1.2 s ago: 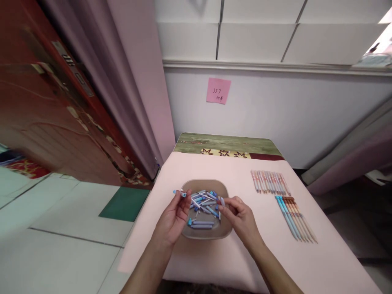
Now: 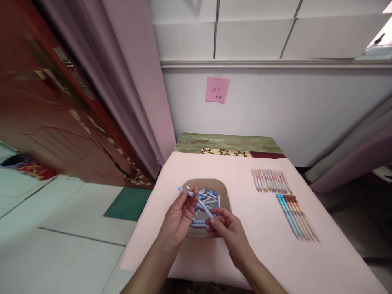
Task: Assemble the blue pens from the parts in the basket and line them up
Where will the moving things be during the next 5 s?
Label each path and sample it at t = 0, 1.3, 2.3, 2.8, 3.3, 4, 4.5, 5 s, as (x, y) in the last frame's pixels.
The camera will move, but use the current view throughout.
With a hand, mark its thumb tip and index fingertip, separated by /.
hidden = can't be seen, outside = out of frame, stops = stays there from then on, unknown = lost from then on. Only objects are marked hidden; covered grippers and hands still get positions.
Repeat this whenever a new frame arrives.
blue pen top section: (186, 191) (195, 198) (198, 198) (194, 196) (194, 196) (197, 194) (199, 196) (203, 198)
pale blue pen barrel: (208, 212) (215, 210) (213, 211) (215, 211) (214, 212) (217, 213) (215, 212) (216, 216)
left hand: (187, 193)/(188, 190) (202, 199)/(202, 198) (207, 201)/(207, 199) (204, 199)/(204, 198) (204, 199)/(203, 198) (203, 198)/(206, 197) (209, 203)/(210, 202) (213, 205)/(214, 206)
right hand: (211, 218)/(211, 213) (219, 216)/(218, 209) (220, 214)/(217, 218) (220, 218)/(220, 216) (218, 219)/(219, 212) (219, 218)/(219, 216) (221, 217)/(218, 224) (220, 217)/(217, 228)

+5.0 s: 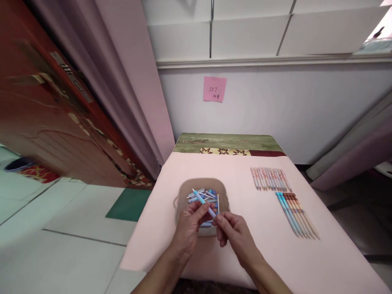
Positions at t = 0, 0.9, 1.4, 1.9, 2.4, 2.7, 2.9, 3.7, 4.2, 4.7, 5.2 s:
blue pen top section: (200, 198) (204, 207) (230, 201) (241, 208) (238, 212) (224, 217) (222, 219) (218, 223) (234, 217) (278, 200) (277, 199)
pale blue pen barrel: (213, 215) (216, 228) (236, 222) (249, 231) (247, 236) (236, 237) (233, 239) (230, 246) (242, 239) (286, 215) (282, 211)
small turquoise pen button: hidden hidden hidden hidden hidden (211, 199) (210, 205) (213, 214) (230, 206) (274, 192) (275, 193)
left hand: (209, 205)/(211, 205) (213, 214)/(214, 216) (217, 200)/(217, 200) unknown
right hand: (217, 216)/(214, 227) (217, 228)/(214, 236) (240, 227)/(234, 226) (252, 237)/(246, 234) (250, 241)/(244, 240) (239, 246)/(237, 249) (235, 247)/(234, 250) (233, 258)/(230, 257) (247, 248)/(245, 243) (288, 217)/(289, 218) (286, 216)/(286, 217)

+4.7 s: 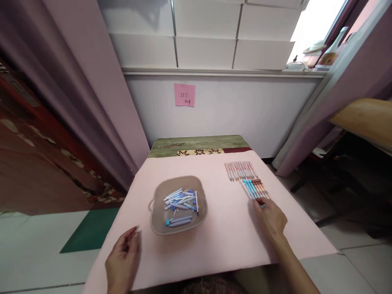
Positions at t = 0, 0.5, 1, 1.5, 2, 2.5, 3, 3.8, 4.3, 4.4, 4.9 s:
blue pen top section: hidden hidden hidden hidden hidden hidden (166, 209) (143, 198) (161, 194) (163, 196) (169, 194)
right hand: (255, 200)/(257, 201) (254, 199)/(255, 201) (255, 199)/(257, 200) (227, 190)/(229, 189) (175, 198)/(176, 198) (175, 197)/(175, 195) (170, 210)/(170, 211) (189, 201)/(187, 206) (190, 197)/(189, 200) (186, 198)/(185, 202) (171, 203)/(176, 208)

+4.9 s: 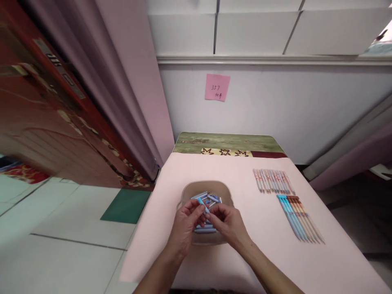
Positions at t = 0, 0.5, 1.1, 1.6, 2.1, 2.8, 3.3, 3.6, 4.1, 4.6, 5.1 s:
blue pen top section: (203, 204) (199, 208) (178, 204) (180, 203) (182, 204) (181, 204) (196, 200) (195, 200) (199, 203) (192, 200) (197, 203)
small metal spring: hidden hidden hidden hidden hidden hidden (213, 202) (211, 201) (210, 211) (210, 208) (207, 207)
left hand: (205, 206)/(206, 203) (199, 205)/(203, 203) (177, 201)/(180, 200) (180, 204)/(182, 199) (182, 205)/(184, 202) (182, 205)/(184, 202) (195, 200)/(197, 201) (195, 199)/(197, 200) (199, 203)/(201, 202) (190, 201)/(190, 200) (196, 205)/(197, 203)
right hand: (205, 214)/(209, 219) (209, 208)/(205, 221) (219, 202)/(217, 206) (211, 216)/(212, 213) (206, 213)/(204, 214) (204, 204)/(203, 204) (214, 201)/(214, 202) (213, 205)/(211, 202) (211, 212)/(212, 208) (213, 210)/(211, 209) (210, 209)/(209, 208)

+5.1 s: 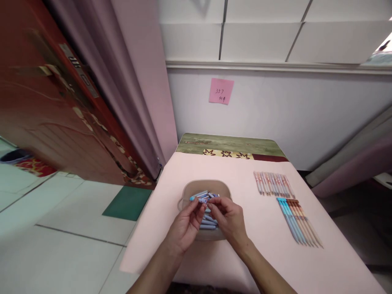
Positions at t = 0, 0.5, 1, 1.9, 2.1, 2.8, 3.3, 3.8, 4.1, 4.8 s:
blue pen top section: (197, 199) (204, 203) (201, 203) (202, 207) (203, 207) (182, 197) (180, 198) (192, 202) (199, 206) (195, 203)
left hand: (197, 201)/(198, 199) (200, 202)/(203, 201) (199, 202)/(203, 203) (203, 205)/(204, 205) (204, 205)/(205, 206) (179, 197)/(183, 196) (178, 198)/(183, 196) (190, 201)/(193, 199) (197, 204)/(201, 204) (195, 206)/(196, 201)
right hand: (210, 205)/(209, 204) (215, 206)/(212, 207) (211, 209)/(213, 201) (209, 212)/(211, 211) (207, 213)/(211, 211) (229, 198)/(226, 200) (217, 203)/(217, 206) (219, 193)/(217, 197) (222, 195)/(221, 201) (226, 207)/(225, 203)

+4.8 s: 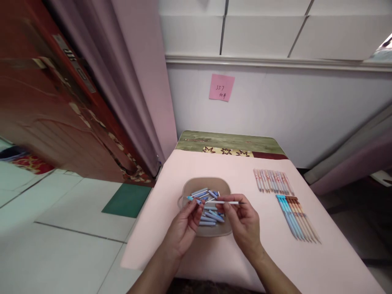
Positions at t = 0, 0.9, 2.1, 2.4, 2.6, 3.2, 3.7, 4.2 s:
blue pen top section: (195, 200) (197, 203) (172, 196) (173, 196) (174, 194) (176, 195) (197, 197) (215, 206)
white pen refill: (223, 203) (211, 213) (189, 199) (191, 201) (191, 199) (194, 201) hidden hidden
pale blue pen barrel: hidden hidden hidden (214, 200) (221, 208) (221, 211) (221, 209) (238, 221)
left hand: (195, 203)/(196, 198) (198, 205)/(200, 200) (172, 198)/(174, 195) (175, 198)/(176, 194) (176, 196)/(177, 194) (179, 197)/(180, 194) (203, 199)/(202, 197) (224, 209)/(220, 204)
right hand: (226, 204)/(225, 199) (215, 217)/(210, 212) (217, 204)/(215, 208) (215, 203)/(214, 201) (220, 210)/(218, 208) (221, 214)/(218, 210) (225, 213)/(224, 209) (240, 223)/(239, 223)

